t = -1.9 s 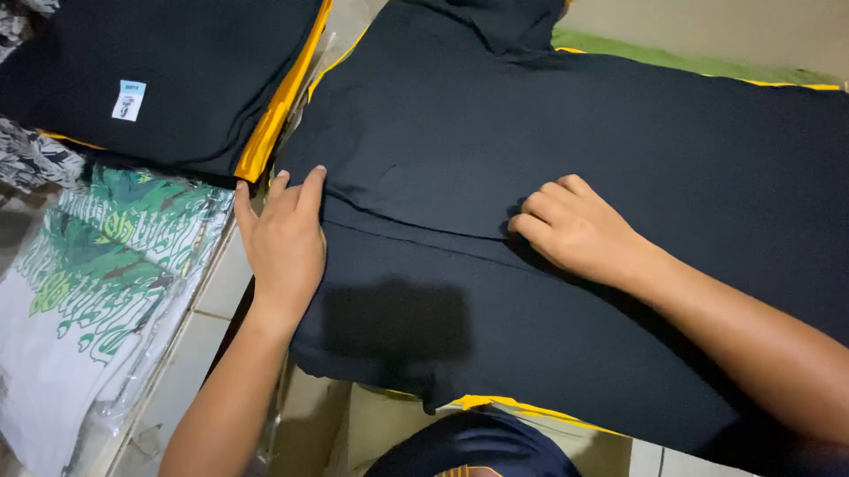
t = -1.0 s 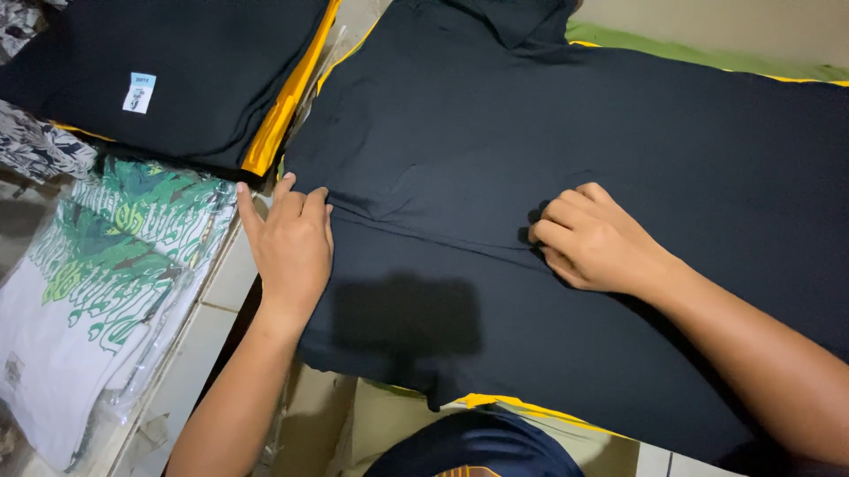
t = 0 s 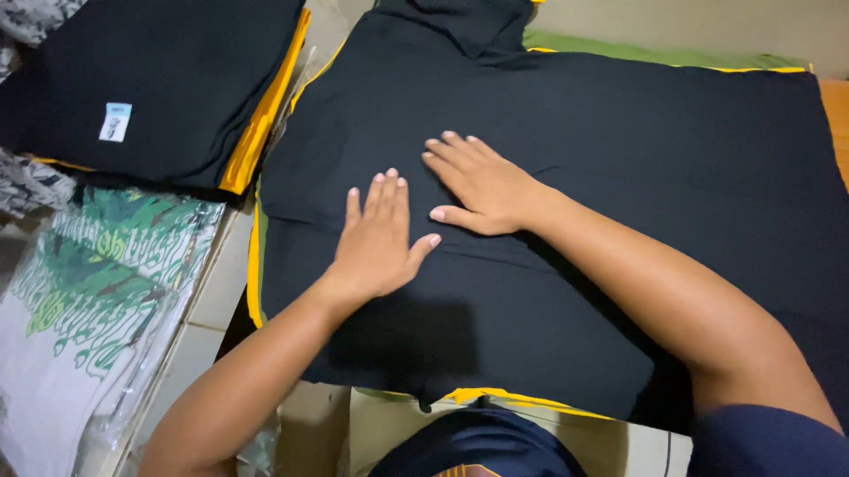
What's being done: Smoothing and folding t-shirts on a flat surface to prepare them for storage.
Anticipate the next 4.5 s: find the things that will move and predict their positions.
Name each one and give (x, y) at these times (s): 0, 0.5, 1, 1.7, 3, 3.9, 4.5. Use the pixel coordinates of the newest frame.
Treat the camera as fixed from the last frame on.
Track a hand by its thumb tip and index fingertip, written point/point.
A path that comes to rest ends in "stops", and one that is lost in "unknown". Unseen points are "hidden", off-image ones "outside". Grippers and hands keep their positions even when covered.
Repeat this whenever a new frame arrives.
black t-shirt: (544, 159) (543, 173) (557, 186) (572, 170) (571, 179) (562, 227) (558, 241)
left hand: (432, 239)/(399, 185) (468, 254)/(451, 188) (524, 273)/(542, 222) (585, 258)/(579, 191) (344, 212)/(355, 175) (329, 283)/(342, 240) (319, 316)/(350, 240)
right hand: (436, 216)/(431, 157) (666, 189)/(678, 151) outside (674, 267)/(699, 204) outside outside outside

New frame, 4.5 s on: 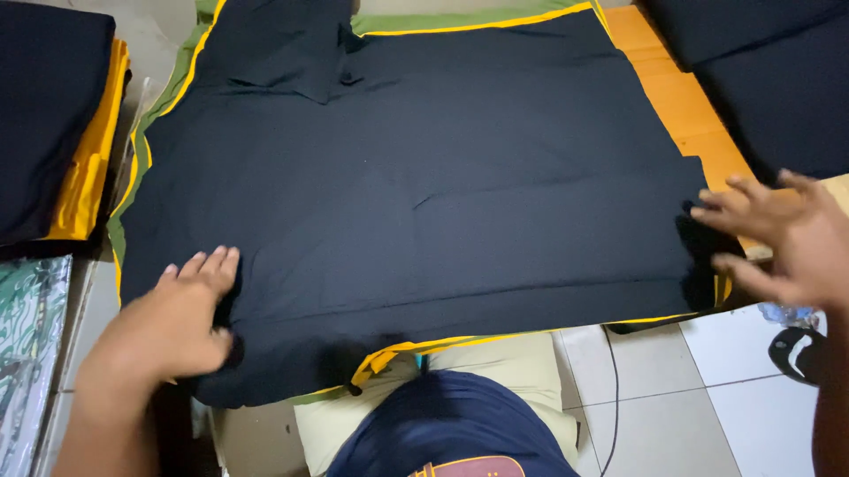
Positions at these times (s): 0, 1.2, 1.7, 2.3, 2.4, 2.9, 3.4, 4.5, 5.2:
black t-shirt: (424, 199) (440, 193) (450, 186) (449, 215) (443, 214) (443, 221) (446, 226) (416, 203) (434, 202)
left hand: (213, 338)/(229, 254) (283, 47)/(300, 16) (225, 27)/(240, 17) (202, 171)/(225, 165) (192, 175)/(219, 167) (177, 196)/(203, 177) (212, 264)/(236, 260) (171, 229)/(189, 229) (171, 156)/(182, 172)
right hand: (721, 269)/(705, 214) (584, 103)/(601, 75) (678, 96)/(681, 80) (702, 162)/(705, 154) (705, 162)/(708, 154) (707, 175)/(708, 166) (691, 198)/(714, 191) (292, 214)/(291, 219) (303, 269)/(282, 263)

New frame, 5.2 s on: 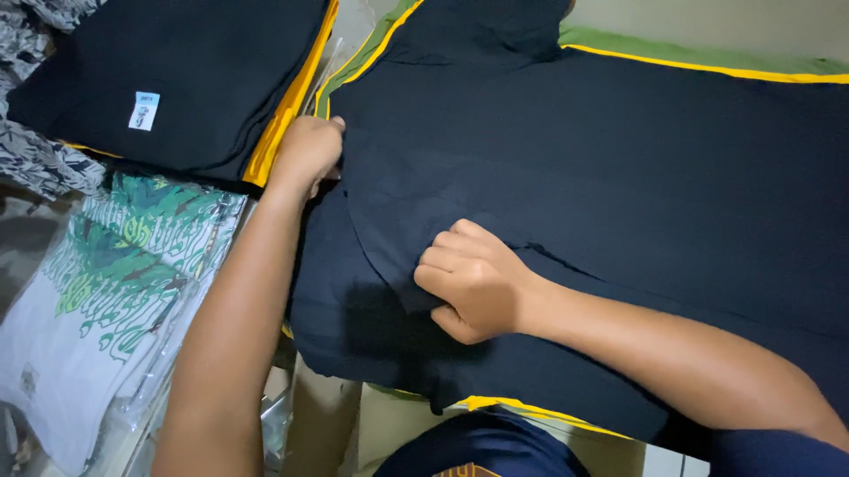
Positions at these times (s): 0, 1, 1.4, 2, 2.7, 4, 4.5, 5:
black t-shirt: (584, 258) (559, 271) (555, 271) (579, 262) (599, 281) (618, 282) stops
left hand: (335, 123)/(337, 138) (378, 334)/(357, 284) (382, 359)/(366, 299) (344, 142)/(347, 128) (509, 298)/(477, 229) (527, 229)/(534, 214) (541, 249)/(527, 245) (531, 245)/(517, 240)
right hand: (436, 295)/(419, 282) (449, 306)/(441, 283) (449, 289)/(443, 273) (440, 302)/(435, 283) (568, 283)/(581, 227) outside outside outside

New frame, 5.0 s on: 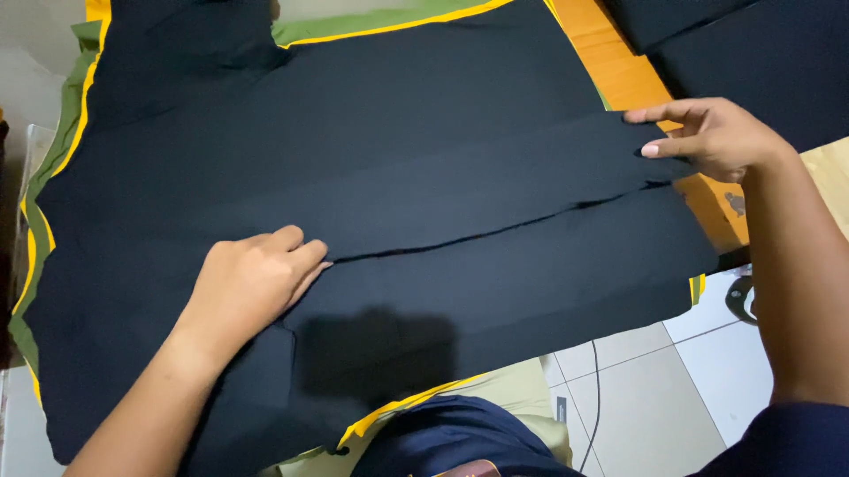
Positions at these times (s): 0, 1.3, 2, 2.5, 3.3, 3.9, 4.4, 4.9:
black t-shirt: (411, 249) (405, 249) (381, 252) (388, 248) (378, 242) (373, 247) (386, 241) (383, 245)
left hand: (316, 256)/(299, 258) (204, 254)/(150, 222) (74, 287)/(101, 294) (111, 279)/(103, 274) (122, 347)/(102, 316) (152, 374)/(144, 338) (165, 367)/(168, 328) (169, 366)/(185, 338)
right hand: (647, 150)/(636, 122) (571, 163)/(580, 100) (248, 391)/(249, 380) (235, 411)/(237, 385) (271, 282)/(258, 267) (248, 272)/(245, 274) (281, 271)/(280, 260) (260, 287)/(234, 247)

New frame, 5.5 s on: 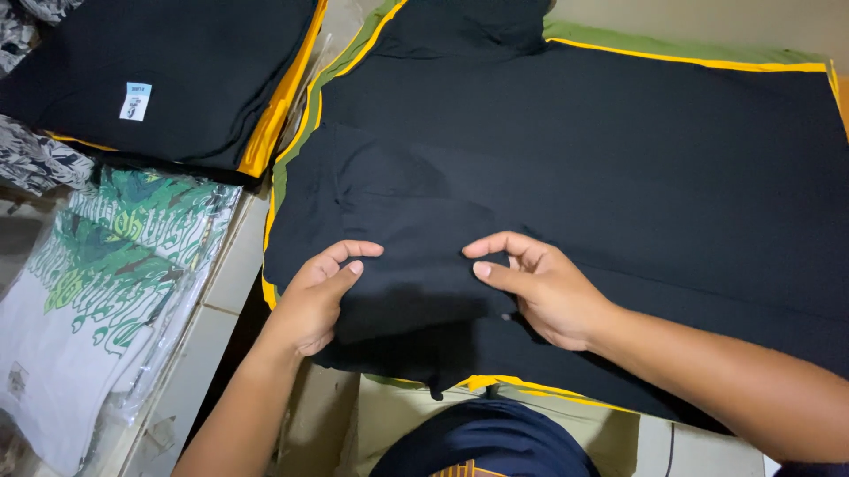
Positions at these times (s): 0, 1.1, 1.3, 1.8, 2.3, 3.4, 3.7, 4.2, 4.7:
black t-shirt: (584, 245) (573, 251) (579, 253) (572, 260) (573, 259) (575, 268) (577, 270) (574, 261) (569, 259)
left hand: (355, 265)/(375, 250) (324, 140)/(332, 145) (326, 147)/(340, 147) (356, 145)/(354, 138) (366, 136)/(358, 139) (405, 163)/(400, 143) (450, 209)/(415, 158) (388, 164)/(340, 115) (529, 243)/(521, 182)
right hand: (483, 270)/(472, 254) (379, 329)/(387, 329) (379, 302)/(397, 311) (541, 151)/(557, 172) (529, 199)/(542, 156) (528, 256)/(557, 177) (484, 261)/(501, 175) (503, 259)/(517, 173) (606, 246)/(629, 185)

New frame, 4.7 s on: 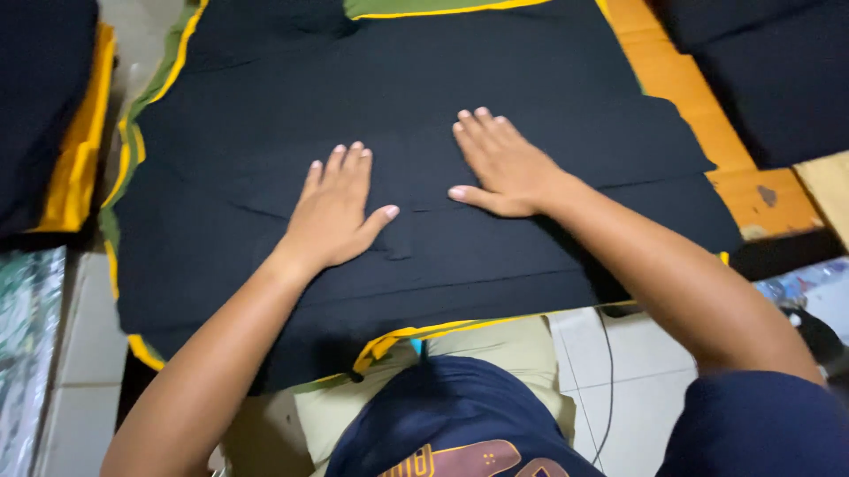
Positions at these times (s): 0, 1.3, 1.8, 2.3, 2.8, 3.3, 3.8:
black t-shirt: (431, 212) (457, 206) (457, 202) (419, 199) (409, 203) (424, 205) (415, 202)
left hand: (388, 210)/(362, 154) (571, 237)/(575, 176) (573, 235)/(578, 172) (563, 117)/(553, 110) (563, 115)/(552, 123) (643, 208)/(610, 131) (607, 217)/(582, 141)
right hand: (457, 190)/(461, 127) (694, 168)/(687, 125) (692, 163)/(677, 105) (580, 197)/(572, 151) (608, 269)/(615, 260) (640, 162)/(624, 135) (621, 128)/(611, 95)

